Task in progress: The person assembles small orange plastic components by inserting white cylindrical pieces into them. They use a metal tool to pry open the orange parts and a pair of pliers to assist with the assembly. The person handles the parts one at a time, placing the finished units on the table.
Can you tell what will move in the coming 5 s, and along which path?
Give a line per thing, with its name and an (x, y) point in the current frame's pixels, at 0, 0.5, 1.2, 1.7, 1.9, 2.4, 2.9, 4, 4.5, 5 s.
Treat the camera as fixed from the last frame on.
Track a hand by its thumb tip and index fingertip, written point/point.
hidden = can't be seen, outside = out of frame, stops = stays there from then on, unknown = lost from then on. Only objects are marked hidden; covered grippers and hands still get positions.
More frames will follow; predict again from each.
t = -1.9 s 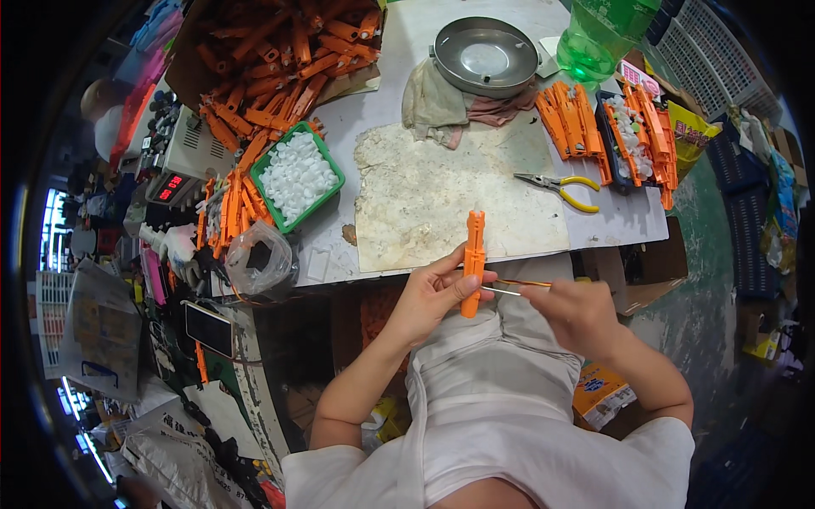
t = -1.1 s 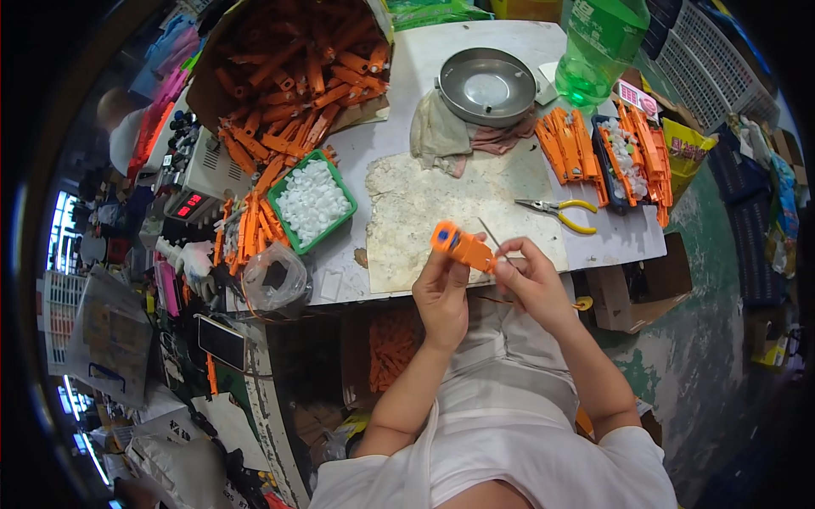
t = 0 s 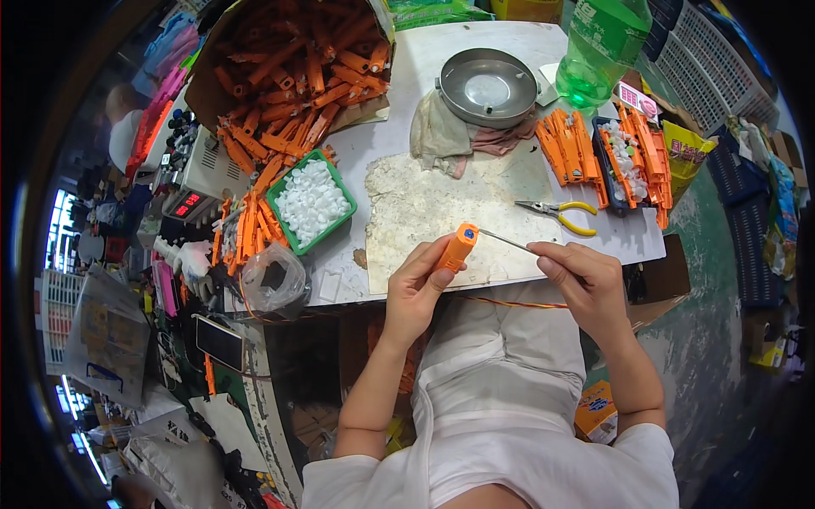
orange plastic housing with motor: (457, 252) (459, 261) (459, 268) (462, 273) (455, 267) (465, 279) (463, 278) (455, 280) (456, 272) (462, 274)
thin screwdriver with clear blue handle: (526, 249) (522, 264) (519, 282) (521, 290) (526, 286) (525, 273) (513, 299) (507, 317) (516, 306) (517, 303)
left hand: (454, 271)/(452, 233) (451, 279)/(455, 245) (449, 287)/(452, 253) (451, 291)/(455, 258) (455, 289)/(452, 253) (469, 298)/(469, 265) (468, 297)/(466, 260) (464, 284)/(464, 260) (466, 275)/(463, 249) (474, 281)/(468, 255)
right hand: (539, 263)/(533, 246) (538, 279)/(530, 260) (533, 298)/(527, 277) (532, 301)/(522, 291) (529, 303)/(522, 287) (538, 291)/(532, 270) (527, 309)/(521, 295) (516, 328)/(512, 323) (530, 313)/(522, 314) (529, 311)/(524, 312)

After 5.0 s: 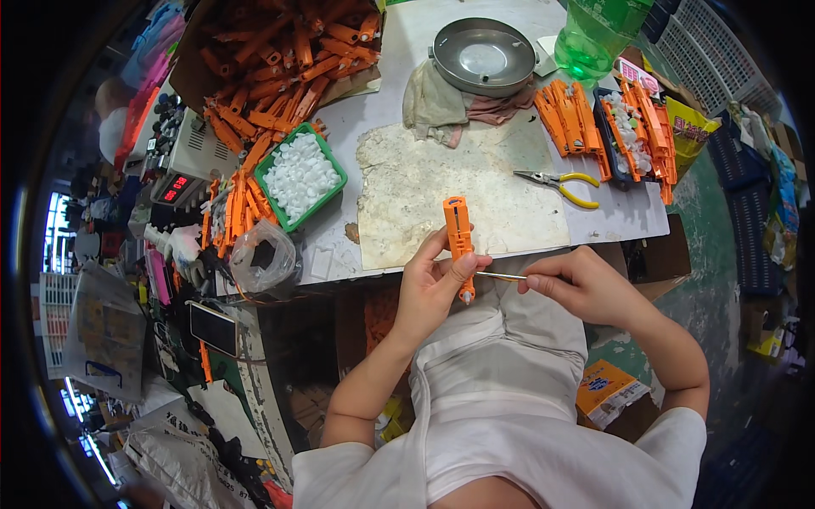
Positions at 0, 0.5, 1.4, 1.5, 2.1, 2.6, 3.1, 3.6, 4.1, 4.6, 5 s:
orange plastic housing with motor: (460, 247) (448, 236) (451, 243) (451, 243) (434, 213) (443, 231) (463, 239) (449, 242) (445, 240) (462, 236) (462, 237)
orange plastic housing cover: hidden hidden hidden hidden (434, 209) (444, 219) (433, 167) stops
thin screwdriver with clear blue handle: (518, 277) (512, 286) (502, 293) (503, 293) (519, 177) stops
left hand: (473, 253)/(467, 227) (456, 242)/(455, 214) (464, 249)/(460, 227) (463, 248)/(458, 226) (430, 220)/(431, 192) (401, 240)/(376, 208) (427, 254)/(420, 235) (433, 264)/(423, 241) (442, 277)/(443, 246) (445, 254)/(441, 239) (444, 242)/(443, 230)
right hand: (531, 285)/(526, 287) (525, 297)/(520, 289) (538, 312)/(531, 302) (537, 311)/(530, 300) (477, 223)/(477, 196) (470, 232)/(463, 208) (503, 186)/(487, 163) (473, 248)/(468, 231) (466, 254)/(458, 232) (474, 252)/(474, 220) (465, 254)/(465, 225)

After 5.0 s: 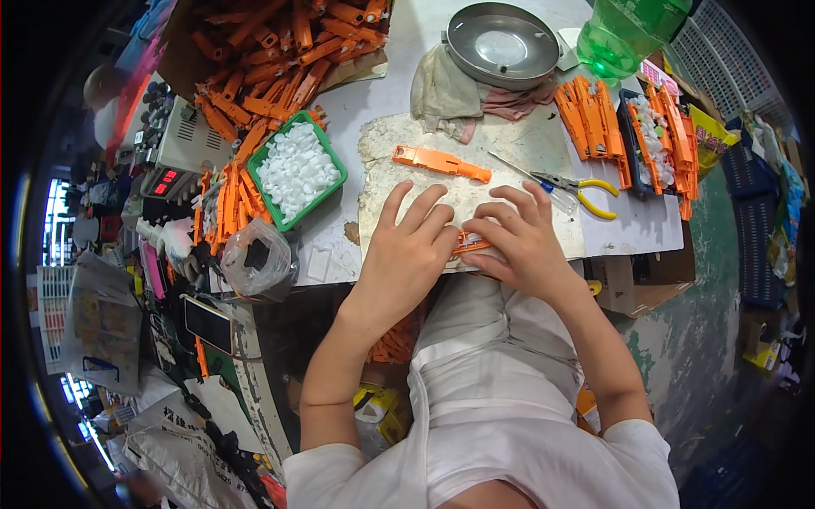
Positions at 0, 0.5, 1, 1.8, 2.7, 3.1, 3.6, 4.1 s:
left hand: (451, 247)/(450, 234) (448, 242)/(450, 229) (456, 249)/(456, 240) (637, 198)/(642, 187) (295, 134)/(285, 126) (298, 169)/(290, 162) (322, 177)/(314, 172) (503, 261)/(499, 257)
right hand: (472, 259)/(473, 229) (466, 258)/(467, 229) (474, 267)/(483, 242) (652, 257)/(647, 254) (632, 262)/(630, 265) (581, 257)/(582, 262) (569, 270)/(571, 270) (521, 267)/(535, 256)

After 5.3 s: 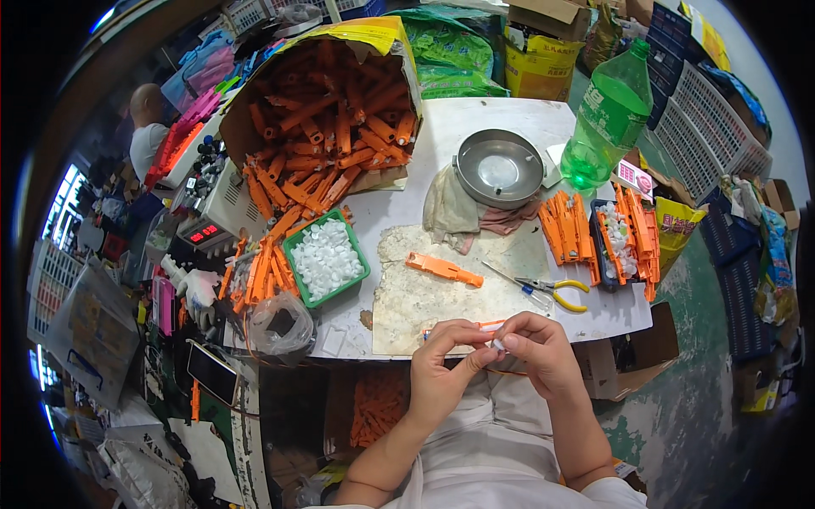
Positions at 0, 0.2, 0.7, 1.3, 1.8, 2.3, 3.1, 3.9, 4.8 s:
orange plastic housing with motor: (481, 328) (481, 328) (481, 328) (445, 333) (445, 333) (463, 331) (449, 337) (464, 333) (466, 333)
orange plastic housing cover: (444, 270) (444, 270) (444, 270) (444, 270) (444, 270) (443, 268) (453, 334) (467, 334) (469, 331)
small white cylindrical piece: (497, 344) (495, 337) (481, 337) (453, 334) hidden hidden hidden hidden hidden
left hand: (493, 352)/(487, 339) (491, 351)/(483, 343) (470, 341)/(481, 340) (424, 356)/(419, 342) (455, 363)/(455, 342) (452, 363)/(451, 341) (434, 352)/(424, 321) (440, 346)/(439, 332) (441, 344)/(440, 331)
right hand: (505, 338)/(500, 334) (500, 335)/(497, 329) (489, 342)/(495, 328) (462, 332)/(463, 326) (460, 333)/(461, 324) (468, 285)/(468, 269) (477, 344)/(467, 323) (498, 331)/(511, 317) (495, 333)/(511, 314)

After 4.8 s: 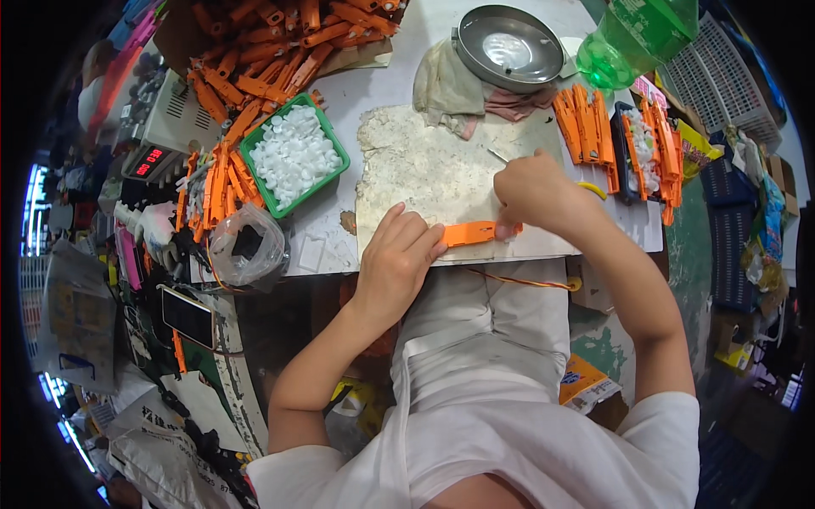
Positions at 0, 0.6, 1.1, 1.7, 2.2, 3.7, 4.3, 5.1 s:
orange plastic housing with motor: (472, 235) (483, 245) (510, 289) (468, 245) (464, 242) (526, 108) (528, 108) (538, 104)
orange plastic housing cover: (472, 232) (484, 242) (511, 287) (468, 245) (464, 241) (526, 108) (528, 108) (538, 104)
yellow power plug with twisted wire: (573, 284) (573, 284) (573, 284) (573, 284) (588, 274) (546, 163) (546, 161) (556, 157)
left hand: (440, 247)/(440, 231) (442, 259)/(446, 240) (498, 318)/(493, 283) (460, 267)/(486, 265) (470, 265)/(489, 253) (471, 182)/(453, 152) (472, 182)/(460, 156) (479, 180)/(471, 158)
right hand: (501, 234)/(520, 214) (511, 254)/(515, 228) (554, 276)/(524, 267) (595, 268)/(599, 261) (601, 264)/(596, 260) (524, 147)/(539, 158) (524, 145)/(540, 158) (533, 142)/(540, 151)

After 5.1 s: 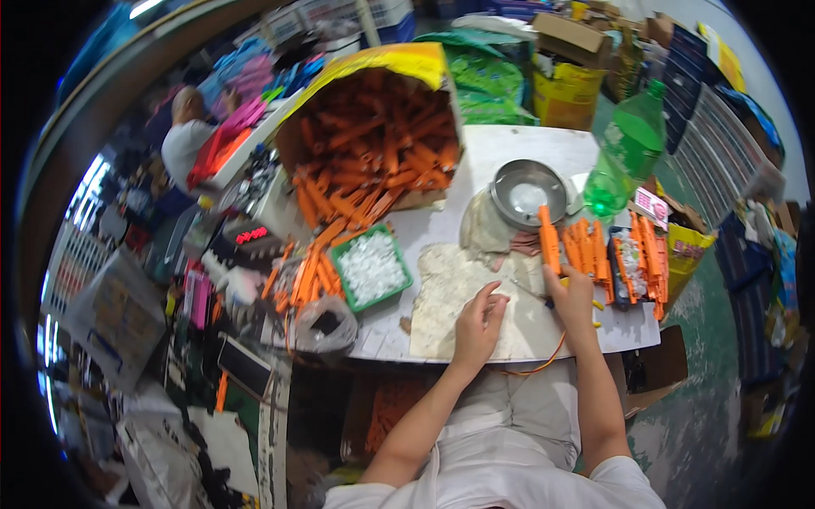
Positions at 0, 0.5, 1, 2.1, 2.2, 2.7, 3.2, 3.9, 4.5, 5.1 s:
yellow power plug with twisted wire: (563, 281) (491, 387) (551, 381) (521, 373) (520, 374) (525, 372) (521, 374) (561, 281) (554, 282) (553, 280)
orange plastic housing with motor: hidden hidden hidden (488, 329) (490, 330) (500, 326) (497, 327) (546, 237) (540, 244) (540, 241)
left hand: (502, 302)/(498, 286) (480, 305)/(478, 288) (355, 204)/(363, 192) (510, 338)/(495, 300) (512, 343)/(501, 303) (513, 348)/(498, 308) (512, 348)/(498, 313) (481, 327)/(462, 298) (464, 332)/(461, 299) (181, 485)/(230, 405)
right hand: (544, 271)/(551, 278) (460, 404)/(467, 383) (524, 374)/(525, 377) (488, 383)/(514, 360) (491, 379)/(515, 362) (501, 365)/(519, 361) (499, 368)/(517, 364) (540, 272)/(551, 278) stops

